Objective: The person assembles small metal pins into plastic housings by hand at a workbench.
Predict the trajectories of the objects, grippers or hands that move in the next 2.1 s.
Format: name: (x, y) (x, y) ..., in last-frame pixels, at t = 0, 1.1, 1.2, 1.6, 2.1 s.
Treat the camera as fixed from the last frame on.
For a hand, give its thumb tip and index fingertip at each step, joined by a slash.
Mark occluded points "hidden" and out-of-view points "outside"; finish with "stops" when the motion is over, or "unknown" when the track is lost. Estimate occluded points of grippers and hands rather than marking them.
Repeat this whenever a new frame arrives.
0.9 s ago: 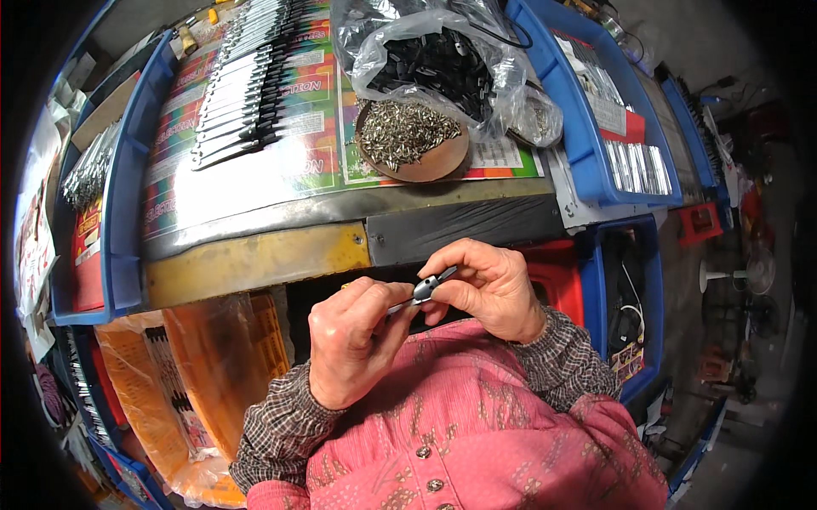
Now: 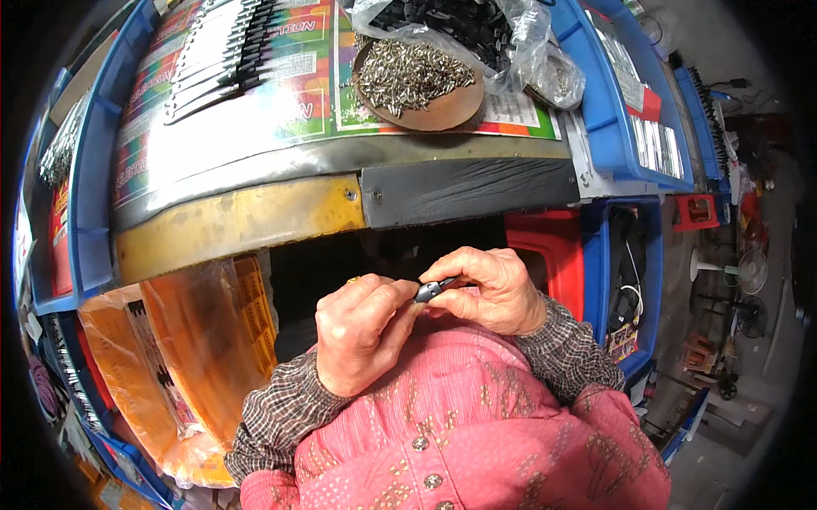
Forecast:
metal compass with black plastic housing: (429, 291) (429, 279) (422, 271) (391, 250) (379, 245)
left hand: (414, 306)/(414, 290) (410, 288)/(412, 276) (403, 281)/(404, 268) (377, 261)/(372, 247) (364, 257)/(359, 246)
right hand: (431, 298)/(423, 278) (432, 285)/(433, 255) (437, 271)/(439, 234) (443, 145)/(447, 112) (428, 143)/(432, 100)

